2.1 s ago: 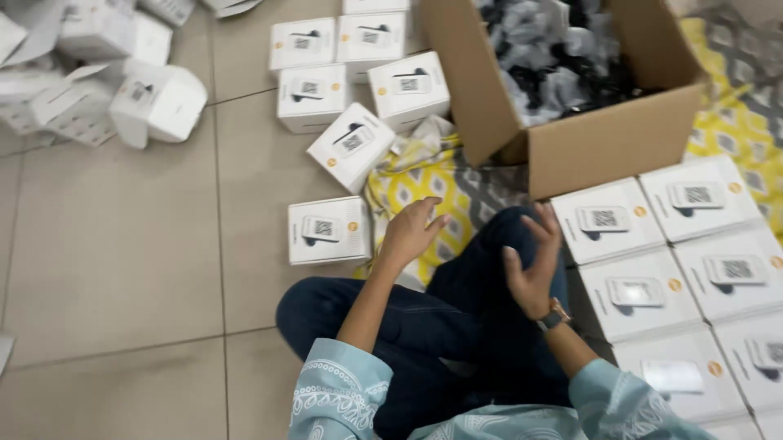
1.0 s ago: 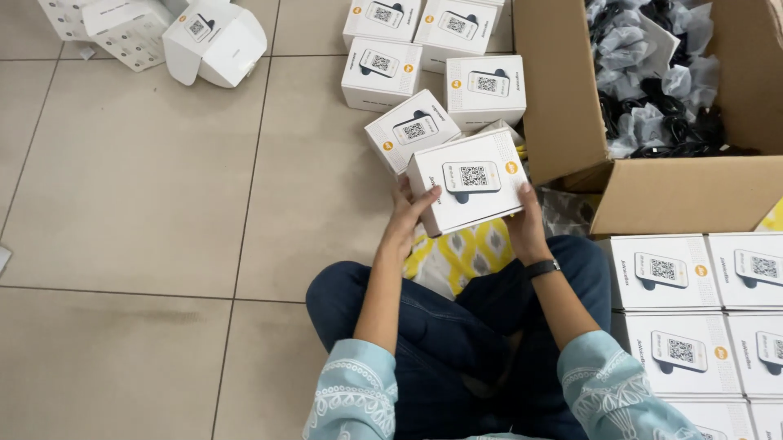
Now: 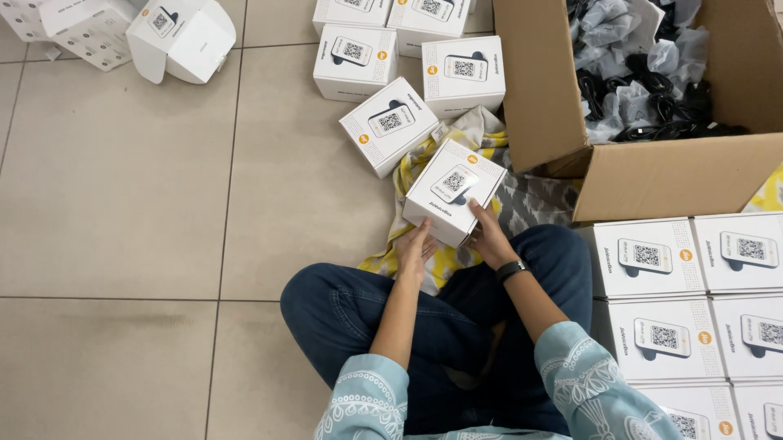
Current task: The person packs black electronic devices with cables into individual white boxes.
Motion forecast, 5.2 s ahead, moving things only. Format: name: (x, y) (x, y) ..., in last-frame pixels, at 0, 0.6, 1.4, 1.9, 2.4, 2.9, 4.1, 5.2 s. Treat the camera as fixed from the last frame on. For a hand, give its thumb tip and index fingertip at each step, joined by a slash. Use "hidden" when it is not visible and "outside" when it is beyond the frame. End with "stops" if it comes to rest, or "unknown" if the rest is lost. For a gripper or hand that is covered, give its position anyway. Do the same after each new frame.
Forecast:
white JioVoiceBox box: (454, 191) (448, 212) (448, 203) (452, 204) stops
left hand: (428, 220)/(429, 225) (450, 258)/(473, 271) (452, 241)/(472, 264) (489, 146)/(464, 119) (451, 214)/(447, 168) (450, 234)/(450, 232) (451, 227)/(453, 227) (597, 177)/(575, 158)
right hand: (474, 202)/(477, 195) (490, 203)/(480, 196) (453, 268)/(450, 271) (448, 258)/(453, 239) (457, 255)/(451, 240) (454, 254)/(456, 248) (451, 254)/(457, 239) (611, 119)/(605, 114)

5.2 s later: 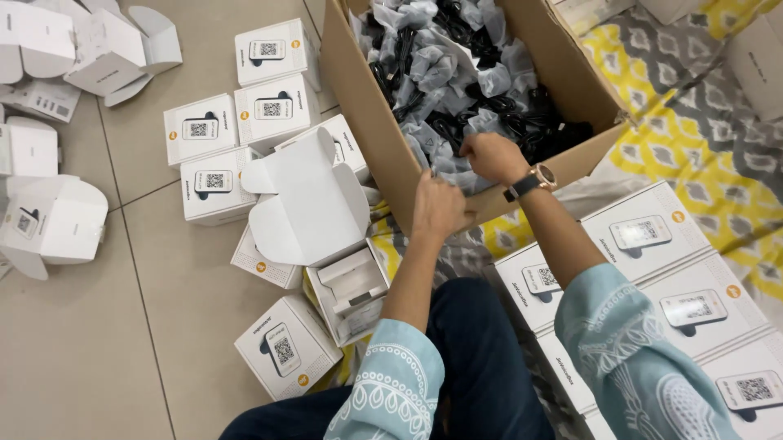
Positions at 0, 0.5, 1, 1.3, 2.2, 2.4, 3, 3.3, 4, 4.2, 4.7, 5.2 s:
coiled black cable: hidden hidden (450, 130) (445, 131) (336, 183) (328, 254) (330, 310) stops
black device in translucent plastic bag: hidden (460, 177) (456, 182) (452, 183) hidden hidden (333, 332) (349, 326) (338, 297) (338, 301) (337, 315) (347, 291)
left hand: (474, 216)/(447, 203) (474, 214)/(459, 208) (474, 215)/(454, 209) (468, 212)/(452, 203) (462, 264)/(442, 227) (382, 311)/(374, 304) (336, 328)/(331, 320) (345, 338)/(346, 304) (341, 335)/(327, 316) (341, 332)/(320, 314) (345, 339)/(323, 313) (351, 293)/(331, 268)
right hand: (470, 150)/(464, 146) (455, 167)/(460, 160) (466, 130)/(476, 129) (454, 156)/(463, 139) (370, 186)/(370, 170) (363, 236)/(359, 228) (345, 272)/(350, 252) (322, 271)/(316, 265) (334, 314)/(336, 300) (334, 322)/(332, 312) (340, 335)/(341, 306) (370, 307)/(374, 263)

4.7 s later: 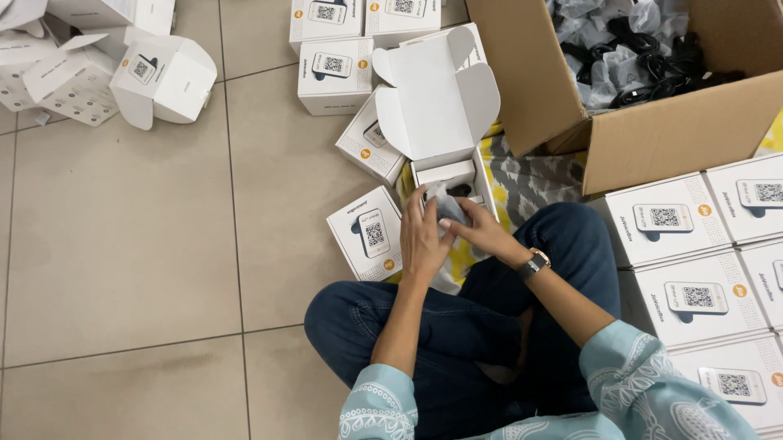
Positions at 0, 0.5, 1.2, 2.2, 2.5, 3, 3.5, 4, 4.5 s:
black device in translucent plastic bag: (445, 207) (445, 196) (443, 186) (441, 175) hidden hidden hidden hidden hidden
left hand: (448, 231)/(438, 197) (449, 199)/(435, 172) (445, 197)/(433, 169) (436, 181)/(434, 180) (436, 170)/(427, 165) (426, 200)/(441, 168) (421, 142)/(390, 123) (452, 202)/(429, 179) (451, 207)/(444, 208)
right hand: (445, 225)/(445, 203) (464, 217)/(477, 174) (462, 219)/(474, 175) (458, 212)/(481, 167) (462, 215)/(478, 171) (466, 220)/(480, 174) (466, 219)/(482, 176) (490, 183)/(511, 174) (493, 191)/(489, 180)

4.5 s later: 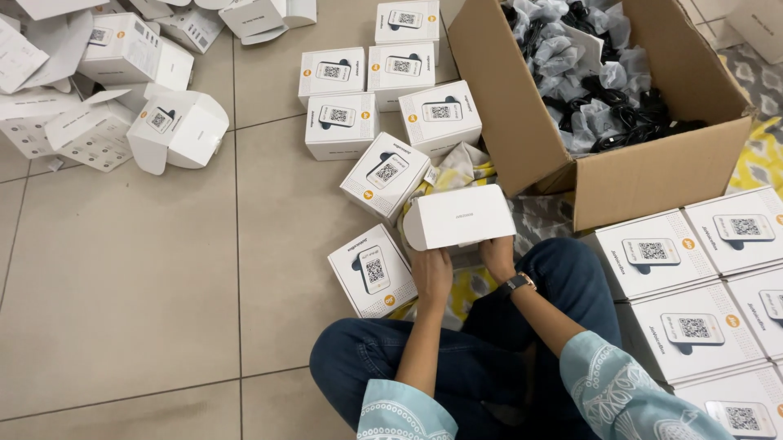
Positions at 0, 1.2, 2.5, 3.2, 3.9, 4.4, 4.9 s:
white JioVoiceBox box: (459, 226) (436, 234) (438, 233) (440, 231) (435, 227) (431, 230) (568, 255)
left hand: (443, 248)/(437, 248) (445, 256)/(403, 232) (449, 278)/(426, 257) (447, 272)/(407, 253) (440, 272)/(402, 263) (418, 251)/(407, 256) (547, 303)/(505, 257)
right hand: (484, 232)/(480, 221) (445, 258)/(473, 230) (452, 252)/(468, 244) (452, 259)/(462, 251) (451, 269)/(467, 252) (443, 268)/(462, 258) (588, 310)/(601, 283)

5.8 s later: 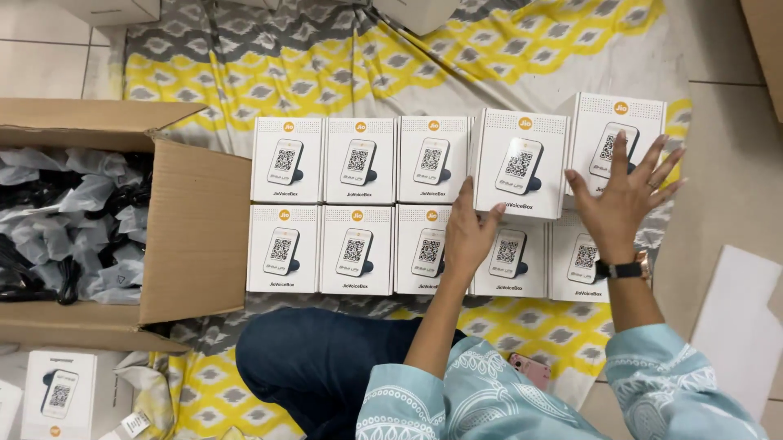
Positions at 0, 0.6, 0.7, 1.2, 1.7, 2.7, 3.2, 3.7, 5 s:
white JioVoiceBox box: (520, 164) (525, 146) (525, 145) (525, 146) (529, 146) hidden hidden hidden hidden
left hand: (499, 200)/(464, 179) (515, 184)/(473, 165) (516, 184)/(473, 165) (504, 201)/(462, 177) (501, 223)/(518, 178) outside outside outside outside
right hand: (567, 173)/(623, 130) (579, 173)/(619, 131) (579, 171)/(618, 131) (584, 166)/(627, 128) (581, 209)/(600, 141) outside outside (194, 422)/(201, 412) (218, 374)/(216, 386)

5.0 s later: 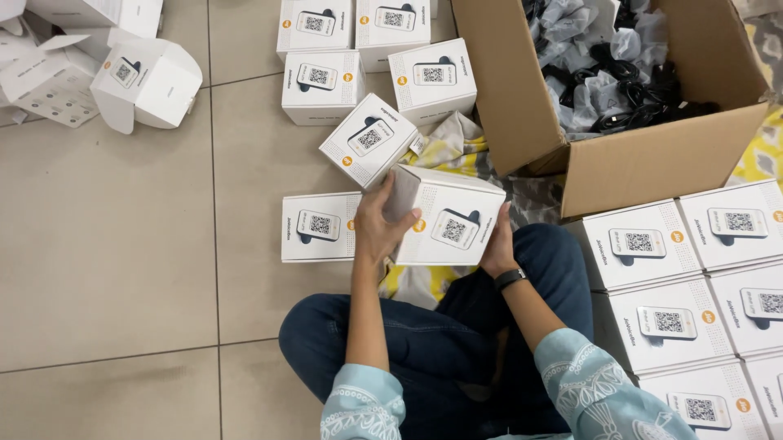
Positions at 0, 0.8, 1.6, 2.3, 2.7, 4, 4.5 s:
white JioVoiceBox box: (445, 218) (450, 188) (452, 190) (444, 191) (445, 196) (443, 205) (442, 201)
left hand: (418, 212)/(388, 174) (450, 217)/(434, 184) (448, 270)/(440, 220) (438, 235)/(438, 225) (437, 233)/(434, 226) (433, 216)/(437, 176) (438, 213)/(436, 200)
right hand: (509, 204)/(473, 199) (470, 220)/(461, 224) (458, 247)/(459, 239) (449, 261)/(455, 227) (450, 261)/(455, 237) (443, 249)/(450, 225) (441, 250)/(444, 226)

